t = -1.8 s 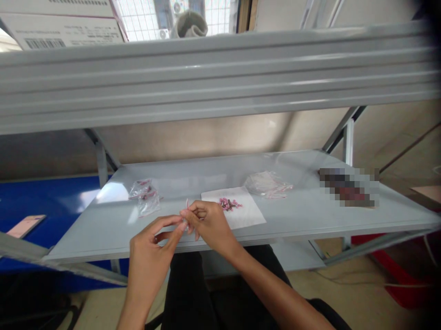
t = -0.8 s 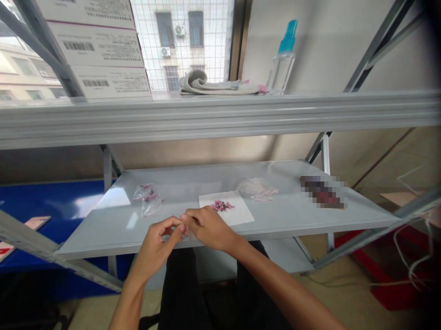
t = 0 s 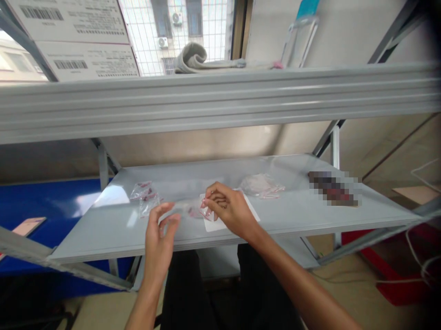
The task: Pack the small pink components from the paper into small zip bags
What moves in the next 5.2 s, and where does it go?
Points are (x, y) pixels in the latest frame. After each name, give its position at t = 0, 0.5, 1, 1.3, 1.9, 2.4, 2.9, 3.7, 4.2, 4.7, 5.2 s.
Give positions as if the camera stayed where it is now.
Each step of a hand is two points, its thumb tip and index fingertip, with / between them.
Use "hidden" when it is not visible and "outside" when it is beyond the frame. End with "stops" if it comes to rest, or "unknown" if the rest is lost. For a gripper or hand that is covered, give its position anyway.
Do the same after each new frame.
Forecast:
small clear zip bag: (200, 209) (210, 201) (219, 188) (219, 189) (220, 189) (220, 186) (221, 186) (224, 185) (225, 187) (228, 186) (255, 173)
left hand: (178, 215)/(177, 208) (203, 198)/(199, 199) (208, 197)/(203, 189) (207, 196)/(203, 186) (207, 197)/(202, 193) (211, 194)/(209, 194) (211, 197)/(208, 189) (215, 197)/(212, 185) (218, 196)/(213, 184) (216, 198)/(214, 185) (167, 205)/(170, 197)
right hand: (203, 201)/(206, 201) (217, 195)/(217, 199) (227, 190)/(227, 183) (228, 191)/(226, 187) (229, 190)/(230, 188) (228, 192)/(228, 189) (229, 192)/(231, 191) (228, 193)/(230, 193) (229, 191)/(231, 192) (230, 191)/(232, 190) (256, 181)/(258, 175)

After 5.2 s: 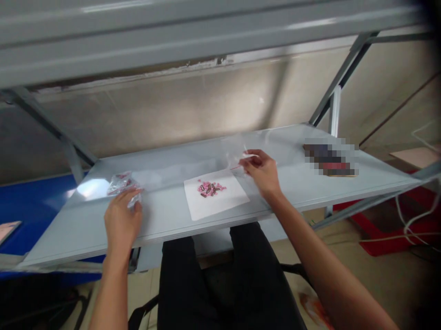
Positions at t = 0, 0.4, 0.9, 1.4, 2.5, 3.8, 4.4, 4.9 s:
small clear zip bag: (236, 153) (237, 165) (237, 165) (237, 165) (237, 165) hidden hidden hidden
small clear zip bag: (132, 198) (130, 202) (159, 208) (160, 209) (163, 216) (194, 177) (195, 173) (198, 171)
left hand: (140, 201)/(144, 190) (131, 202)/(131, 200) (159, 214)/(160, 210) (165, 219)/(168, 218) (149, 222)/(152, 231) (182, 180)/(180, 174) (178, 181)/(177, 172) (191, 187)/(189, 174)
right hand: (239, 162)/(242, 155) (257, 159)/(262, 146) (160, 203)/(156, 210) (166, 213)/(161, 205) (174, 214)/(160, 222) (207, 176)/(207, 167) (208, 173)/(211, 173) (207, 175)/(210, 174)

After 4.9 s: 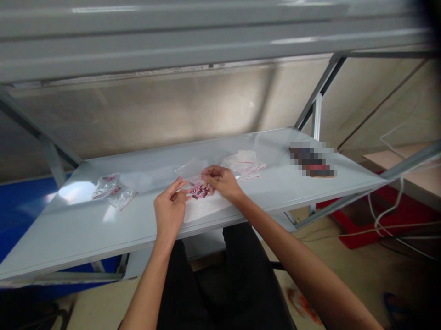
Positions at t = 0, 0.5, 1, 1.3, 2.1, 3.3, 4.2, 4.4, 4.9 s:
small clear zip bag: (191, 173) (190, 172) (190, 172) (190, 174) (220, 173) (215, 173) (215, 173) (215, 173) hidden
small clear zip bag: (122, 198) (122, 198) (122, 198) (122, 198) (128, 199) (146, 208) (130, 214) (128, 213) (136, 214)
left hand: (184, 190)/(182, 176) (186, 190)/(183, 177) (183, 192)/(181, 178) (183, 192)/(180, 178) (128, 202)/(128, 198) (143, 220)/(144, 226) (128, 220)/(129, 233) (129, 215)/(130, 225) (136, 213)/(139, 220)
right hand: (200, 177)/(203, 176) (201, 178)/(203, 177) (201, 178)/(203, 177) (200, 178)/(204, 178) (234, 170)/(230, 168) (149, 213)/(151, 218) (207, 185)/(205, 181) (229, 178)/(228, 174) (224, 182)/(223, 174)

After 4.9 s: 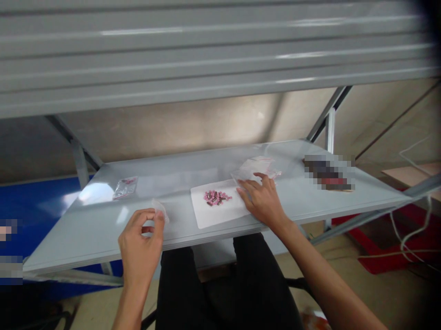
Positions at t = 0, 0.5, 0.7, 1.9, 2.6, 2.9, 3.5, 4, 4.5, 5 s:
small clear zip bag: (160, 214) (172, 207) (171, 206) (213, 178) (216, 173) (216, 171) (254, 169) (250, 172) stops
small clear zip bag: (125, 189) (125, 189) (125, 189) (125, 189) (125, 189) (125, 189) (131, 185) (168, 218) (170, 226) (170, 219)
left hand: (161, 213)/(162, 220) (172, 217)/(177, 220) (165, 214)/(168, 214) (206, 182)/(202, 178) (207, 176)/(201, 169) (215, 186)/(211, 177) (136, 198)/(140, 192) (168, 204)/(162, 203) (172, 209)/(167, 210) (171, 219)/(167, 231)
right hand: (240, 189)/(239, 181) (178, 208)/(171, 206) (186, 202)/(171, 209) (227, 179)/(226, 175) (230, 177)/(230, 177) (231, 177)/(232, 178) (271, 166)/(268, 162) (174, 219)/(178, 220) (167, 228)/(169, 236) (176, 218)/(178, 225)

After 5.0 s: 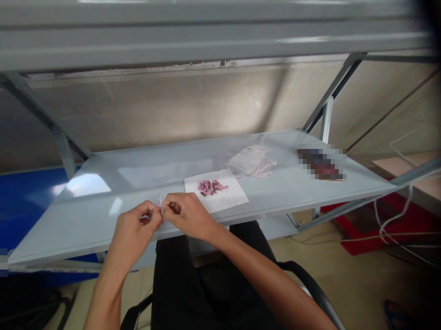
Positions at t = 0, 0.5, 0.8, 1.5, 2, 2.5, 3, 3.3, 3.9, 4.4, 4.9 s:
small clear zip bag: (161, 210) (167, 213) (171, 208) (171, 186) (212, 168) (222, 163) (225, 159) (227, 159) (213, 160) (177, 177) (171, 185)
left hand: (162, 209)/(159, 222) (168, 209)/(165, 223) (166, 211)/(163, 224) (165, 196)/(161, 188) (199, 177)/(193, 172) (204, 170)/(201, 164) (207, 169)/(200, 160) (213, 174)/(207, 164) (202, 166)/(194, 161) (166, 181)/(157, 174) (164, 187)/(157, 177)
right hand: (167, 209)/(169, 216) (173, 209)/(175, 216) (182, 202)/(178, 201) (177, 185)/(172, 189) (220, 168)/(223, 161) (225, 170)/(224, 167) (228, 166)/(231, 168) (227, 167)/(229, 168) (237, 156)/(230, 163) (253, 160)/(248, 163) (247, 184)/(244, 189)

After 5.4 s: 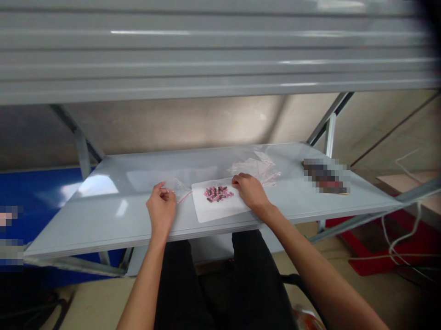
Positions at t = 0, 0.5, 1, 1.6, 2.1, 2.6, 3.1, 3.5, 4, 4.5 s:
small clear zip bag: (178, 190) (178, 192) (178, 190) (185, 192) (212, 241) (202, 230) (197, 222) (190, 228) (189, 226) (198, 228)
left hand: (172, 191)/(167, 183) (171, 193)/(167, 183) (171, 191)/(167, 183) (187, 199)/(167, 188) (215, 243)/(216, 228) (201, 226)/(204, 220) (192, 222)/(190, 203) (193, 223)/(192, 213) (189, 224)/(188, 213) (201, 226)/(197, 217)
right hand: (237, 183)/(233, 186) (231, 185)/(228, 188) (253, 178)/(252, 169) (233, 197)/(228, 183) (222, 244)/(216, 223) (238, 215)/(231, 212) (214, 198)/(213, 201) (206, 200)/(207, 200) (200, 213)/(197, 216) (209, 247)/(200, 225)

